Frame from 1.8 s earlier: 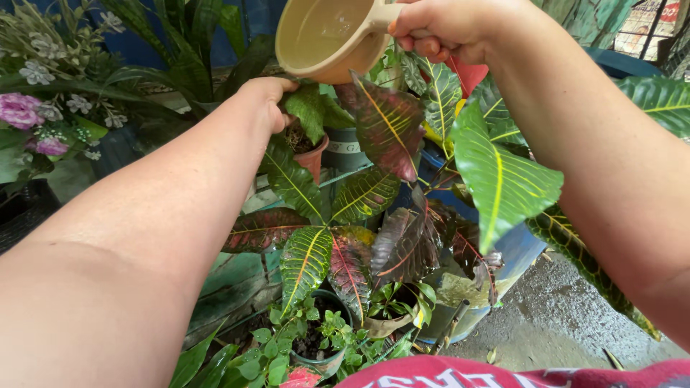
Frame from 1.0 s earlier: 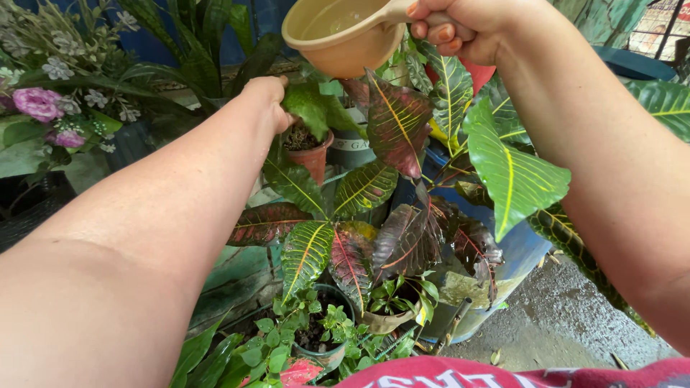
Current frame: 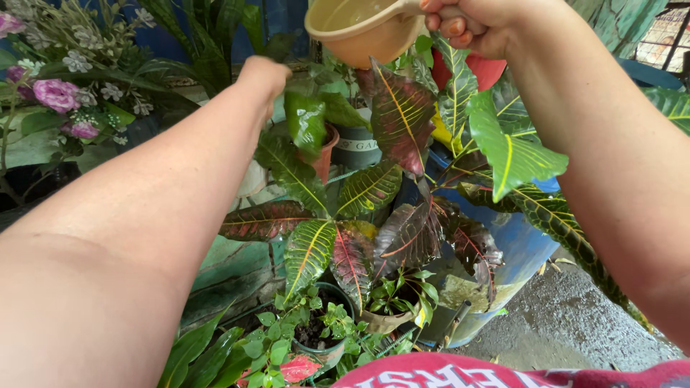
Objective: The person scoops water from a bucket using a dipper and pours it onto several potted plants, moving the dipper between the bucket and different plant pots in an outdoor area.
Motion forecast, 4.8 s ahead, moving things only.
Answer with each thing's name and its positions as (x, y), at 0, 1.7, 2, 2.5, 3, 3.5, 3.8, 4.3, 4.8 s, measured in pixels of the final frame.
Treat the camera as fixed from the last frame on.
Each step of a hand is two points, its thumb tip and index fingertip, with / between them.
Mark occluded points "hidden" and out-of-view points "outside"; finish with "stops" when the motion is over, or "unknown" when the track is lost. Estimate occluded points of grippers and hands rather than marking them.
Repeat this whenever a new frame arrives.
beige plastic water dipper: (362, 24) (359, 30) (346, 28) (342, 28) (342, 40) (341, 31) (344, 20) (337, 26) (337, 49)
left hand: (289, 70)/(281, 72) (269, 56)/(269, 55) (268, 58)/(269, 58) (269, 64)/(266, 62) (267, 65)/(267, 63) (271, 69)/(271, 67) (271, 70)/(269, 68) stops
right hand: (428, 2)/(436, 8) outside/(422, 14) (381, 8)/(387, 15) (377, 6)/(387, 14) (382, 28)/(385, 31) (377, 26)/(375, 32) outside (371, 19)/(372, 23) (387, 19)/(386, 26)

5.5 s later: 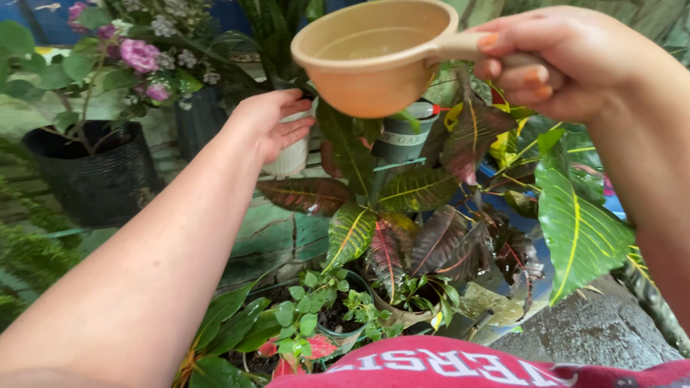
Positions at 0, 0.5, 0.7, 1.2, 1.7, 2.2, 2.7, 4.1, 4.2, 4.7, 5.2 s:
beige plastic water dipper: (374, 56) (262, 181) (240, 234) (294, 352) outside (135, 385) outside outside outside outside outside
left hand: (292, 93)/(301, 94) (214, 160)/(234, 154) (205, 179)/(223, 176) (205, 231)/(210, 233) (224, 301)/(234, 305) (69, 274)/(79, 270) outside outside outside outside unknown
right hand: (494, 43)/(493, 61) (403, 210)/(356, 182) (378, 270)/(332, 228) outside/(388, 334) outside (269, 386)/(274, 374) (69, 364)/(71, 335) outside outside outside outside

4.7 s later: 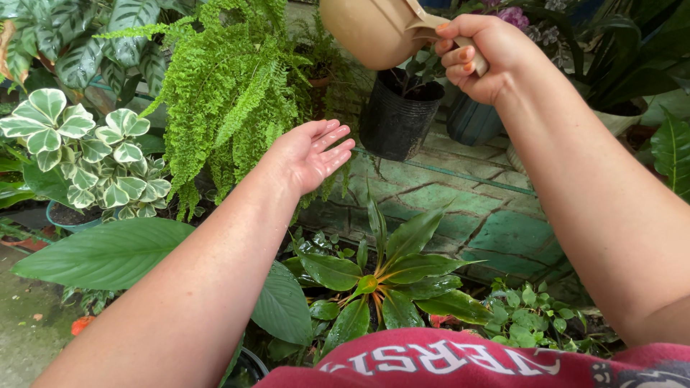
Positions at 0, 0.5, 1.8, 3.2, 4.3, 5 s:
beige plastic water dipper: (372, 24) (366, 16) (369, 20) (395, 16) (437, 51) (463, 61)
right hand: (445, 31)/(443, 31) (449, 16)/(445, 17) (443, 27)/(446, 25) (475, 22)/(470, 22) (521, 71)/(506, 44) (552, 90)/(537, 57)

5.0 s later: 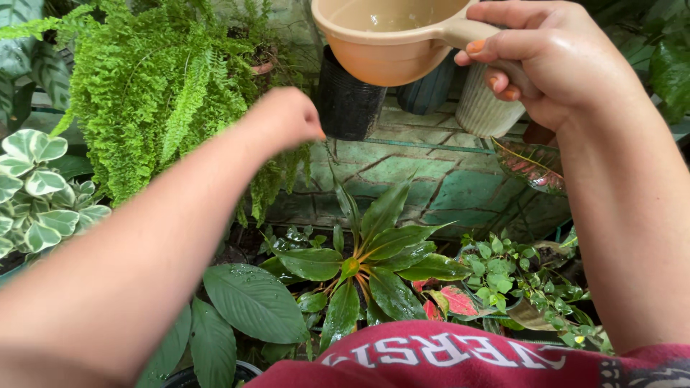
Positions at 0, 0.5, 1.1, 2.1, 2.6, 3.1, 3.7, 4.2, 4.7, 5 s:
beige plastic water dipper: (390, 30) (384, 46) (367, 64) (310, 18) outside (268, 1) outside outside outside outside
left hand: (316, 138)/(312, 133) (208, 126)/(214, 95) (205, 79)/(192, 71) (201, 84)/(208, 76) (215, 108)/(225, 87) (210, 107)/(226, 85) (211, 111)/(230, 91) stops
right hand: (481, 50)/(461, 17) (467, 75)/(449, 41) (446, 87)/(430, 56) (369, 24)/(383, 36) outside/(317, 2) (301, 2)/(312, 7) outside outside unknown

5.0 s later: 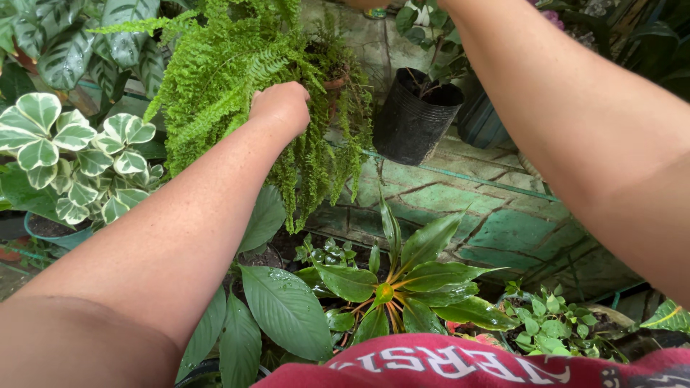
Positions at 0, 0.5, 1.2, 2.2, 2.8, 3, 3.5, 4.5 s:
beige plastic water dipper: (368, 3) (379, 8) (407, 19) (445, 136) (442, 149) (445, 148) (454, 146) (444, 149)
left hand: (291, 117)/(308, 103) (292, 123)/(310, 109) (292, 158)/(310, 152) (294, 107)/(292, 92) (288, 98)/(282, 98) (322, 183)/(321, 182) (378, 310)/(382, 307) (302, 115)/(279, 81)
right hand: outside/(431, 9) outside/(433, 10) outside/(489, 6) (526, 204)/(515, 159) (525, 212)/(510, 167) (525, 210)/(510, 168) (528, 203)/(516, 160) (521, 211)/(505, 169)

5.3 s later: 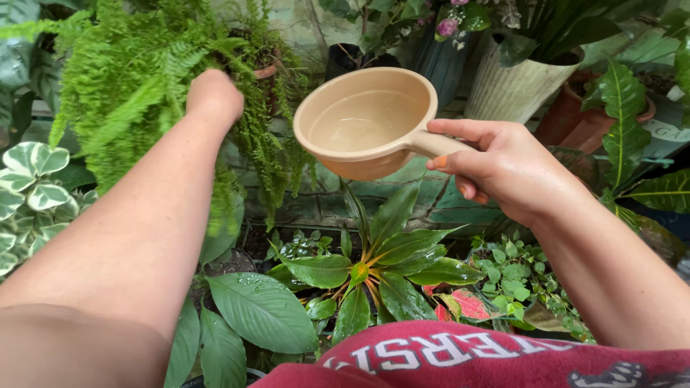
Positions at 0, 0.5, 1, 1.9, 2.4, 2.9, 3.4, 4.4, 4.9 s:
beige plastic water dipper: (365, 122) (368, 90) (355, 84) (365, 101) (374, 110) (382, 102) (389, 91) (385, 92) (398, 88)
left hand: (231, 97)/(227, 96) (212, 76)/(218, 68) (223, 87)/(228, 86) (299, 161)/(300, 163) (359, 292)/(371, 283) (329, 198)/(324, 194) (220, 59)/(222, 55) (228, 57)/(209, 51) (375, 259)/(374, 259)
right hand: (447, 165)/(430, 129) (438, 144)/(429, 105) (427, 135)/(419, 96) (449, 141)/(431, 100) (454, 146)/(437, 108) (459, 141)/(443, 102) (472, 139)/(457, 98) (472, 141)/(455, 100) (475, 136)/(465, 93)

